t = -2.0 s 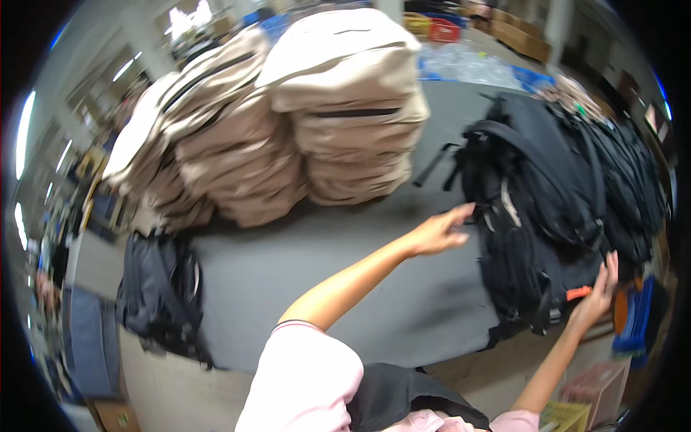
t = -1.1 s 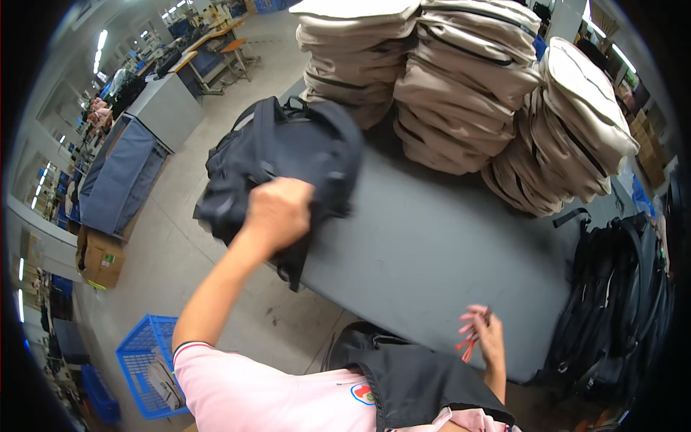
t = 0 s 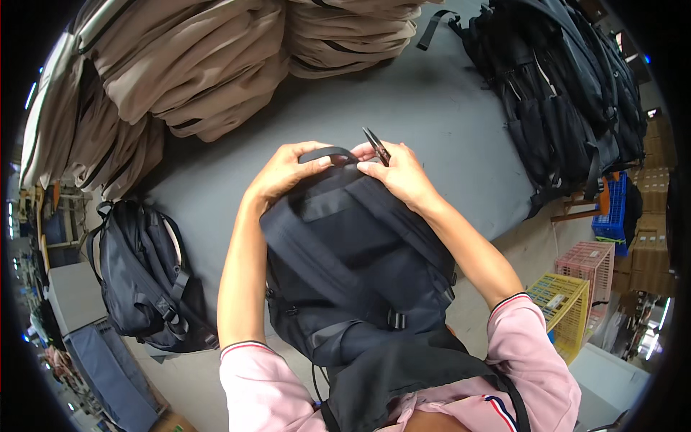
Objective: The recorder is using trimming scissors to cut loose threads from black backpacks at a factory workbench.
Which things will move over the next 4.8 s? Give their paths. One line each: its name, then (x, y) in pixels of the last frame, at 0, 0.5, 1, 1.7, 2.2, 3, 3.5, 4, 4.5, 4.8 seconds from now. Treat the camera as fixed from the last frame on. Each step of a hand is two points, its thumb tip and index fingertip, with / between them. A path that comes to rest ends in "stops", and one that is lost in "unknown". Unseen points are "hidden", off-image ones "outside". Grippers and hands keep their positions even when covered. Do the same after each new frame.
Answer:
black backpack: (356, 259) (349, 268) (347, 273) (342, 286) (337, 286) (340, 286) (339, 289) (344, 288) stops
thread snips with orange cord: (377, 148) (377, 179) (377, 184) (369, 180) (387, 188) (361, 195) (359, 199) (354, 193) (377, 192) (366, 197)
left hand: (335, 162)/(338, 151) (322, 178)/(336, 167) (325, 181)/(340, 168) (329, 169)/(332, 183) (330, 170)/(335, 184) (326, 169)/(333, 182) (337, 177)/(343, 186) (338, 173)/(345, 182) (339, 171)/(341, 176) (338, 170)/(339, 173)
right hand: (360, 165)/(355, 154) (377, 187)/(376, 169) (379, 191)/(372, 177) (353, 192)/(353, 193) (381, 196)/(376, 175) (375, 197)/(368, 184) (360, 216)/(350, 199) (352, 205)/(345, 197) (386, 196)/(376, 180) (392, 194)/(372, 185)

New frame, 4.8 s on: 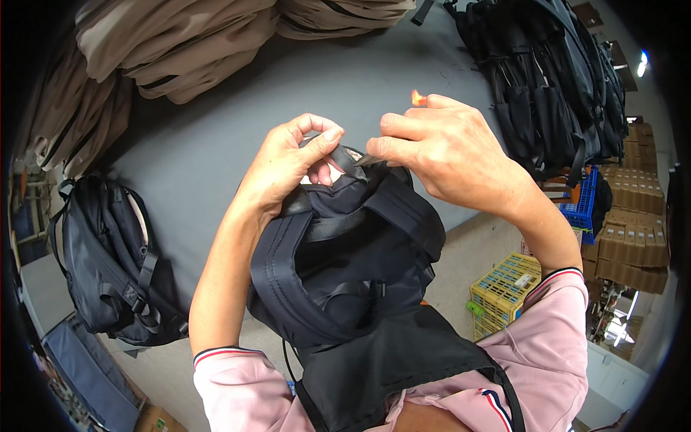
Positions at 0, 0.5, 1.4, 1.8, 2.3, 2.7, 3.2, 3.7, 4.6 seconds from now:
black backpack: (345, 257) (340, 251) (327, 236) (323, 234) (322, 236) (322, 236) (322, 236) (325, 234) (327, 233)
thread snips with orange cord: (376, 160) (381, 120) (324, 122) (313, 137) (308, 135) (312, 141) (308, 139) (315, 114) (306, 141)
left hand: (342, 130)/(340, 135) (303, 108)/(323, 114) (279, 157)/(281, 133) (275, 150)/(269, 124) (276, 147)/(265, 121) (275, 146)/(262, 120) (274, 146)/(265, 124) (284, 140)/(277, 139) (270, 144)/(260, 129)
right hand: (404, 159)/(384, 148) (372, 132)/(364, 114) (312, 146)/(316, 129) (318, 144)/(314, 123) (311, 144)/(307, 125) (321, 149)/(316, 130) (314, 147)/(309, 129) (305, 129)/(303, 107) (310, 152)/(309, 133)

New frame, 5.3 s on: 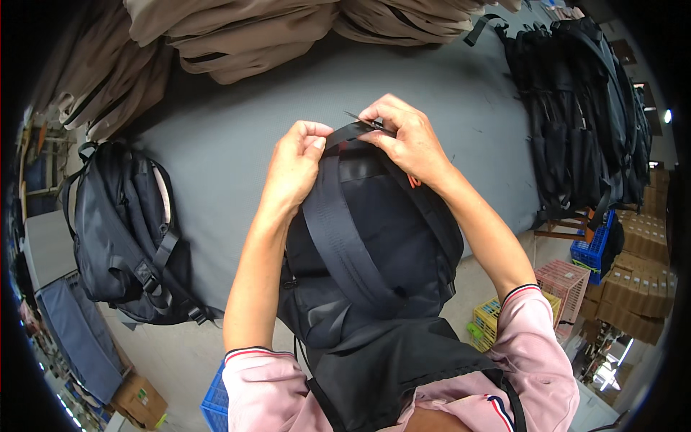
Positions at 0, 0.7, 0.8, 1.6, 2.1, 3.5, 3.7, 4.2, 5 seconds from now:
black backpack: (370, 240) (378, 237) (377, 237) (375, 239) (373, 230) (366, 234) (361, 235) (368, 230) (395, 244)
thread snips with orange cord: (371, 122) (368, 109) (372, 109) (373, 135) (451, 154) (366, 108) (361, 109) (391, 113) (512, 160)
left hand: (323, 137)/(324, 132) (348, 147)/(351, 141) (347, 146)/(350, 139) (349, 147)/(349, 137) (342, 165)/(326, 129) (338, 215)/(315, 206) (339, 217)/(320, 208) (338, 214)/(318, 208) (277, 155)/(287, 135)
right hand: (363, 134)/(365, 114) (355, 119)/(359, 112) (366, 114)/(371, 101) (379, 142)/(372, 128) (434, 161)/(446, 150) (358, 120)/(359, 112) (352, 122)/(355, 118) (381, 122)/(383, 122) (494, 163)/(491, 166)

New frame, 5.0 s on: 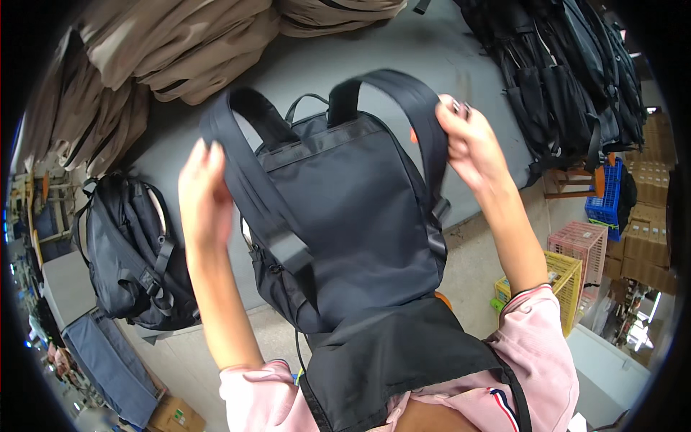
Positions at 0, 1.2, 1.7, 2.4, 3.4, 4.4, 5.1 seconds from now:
black backpack: (343, 216) (363, 225) (346, 220) (319, 218) stops
thread snips with orange cord: (462, 104) (498, 76) (329, 53) (343, 224) (330, 240) (339, 254) (345, 265)
left hand: (220, 155)/(229, 136) (249, 173)/(257, 168) (256, 184)/(267, 176) (322, 256)/(301, 219) (328, 273)/(312, 233) (333, 285)/(323, 253) (343, 295)/(338, 257)
right hand: (440, 112)/(440, 116) (475, 73)/(470, 74) (318, 85)/(336, 82) (331, 234)/(335, 226) (363, 238)/(343, 229) (365, 253)/(355, 241) (369, 259)/(357, 245)

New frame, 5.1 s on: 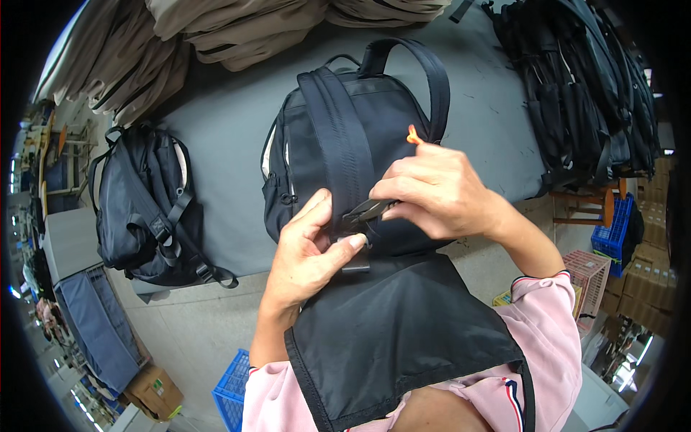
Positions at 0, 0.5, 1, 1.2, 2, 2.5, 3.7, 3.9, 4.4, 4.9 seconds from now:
thread snips with orange cord: (369, 211) (399, 200) (381, 206) (376, 205) (413, 204) (354, 157) (383, 186) (399, 183) (403, 172) (353, 213)
left hand: (362, 241)/(363, 204) (359, 227)/(349, 180) (364, 228)/(348, 174) (366, 231)/(351, 177) (321, 197)/(328, 191) (356, 248)/(345, 216) (384, 229)/(354, 190) (382, 227)/(352, 190) (359, 199)/(325, 166) (317, 95)/(321, 85)
right hand: (391, 210)/(384, 191) (394, 212)/(399, 186) (388, 214)/(391, 190) (386, 217)/(388, 194) (377, 197)/(377, 191) (325, 173)/(335, 153) (396, 195)/(387, 175) (399, 193)/(395, 171) (404, 181)/(399, 162) (349, 214)/(351, 203)

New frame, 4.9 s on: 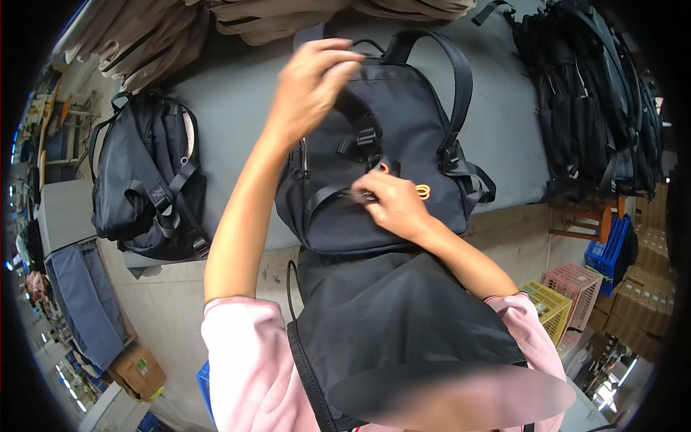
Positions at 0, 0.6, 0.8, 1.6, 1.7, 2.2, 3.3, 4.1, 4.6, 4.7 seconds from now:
thread snips with orange cord: (365, 195) (393, 164) (408, 156) (400, 178) (398, 178) (410, 176) (403, 168) (400, 164) (371, 245) (369, 258)
left hand: (347, 71)/(350, 62) (343, 156)/(344, 131) (345, 161)/(343, 142) (357, 166)/(357, 149) (360, 168)/(359, 150) (359, 169)/(361, 150) (367, 161)/(373, 158) (358, 156)/(362, 157) (304, 207)/(308, 190) (312, 219)/(314, 199)
right hand: (361, 196)/(364, 186) (379, 170)/(392, 165) (395, 164)/(403, 162) (402, 186)/(403, 163) (403, 186)/(405, 165) (406, 186)/(410, 163) (402, 176)/(407, 156) (398, 171)/(400, 154) (375, 245)/(358, 228) (373, 258)/(355, 238)

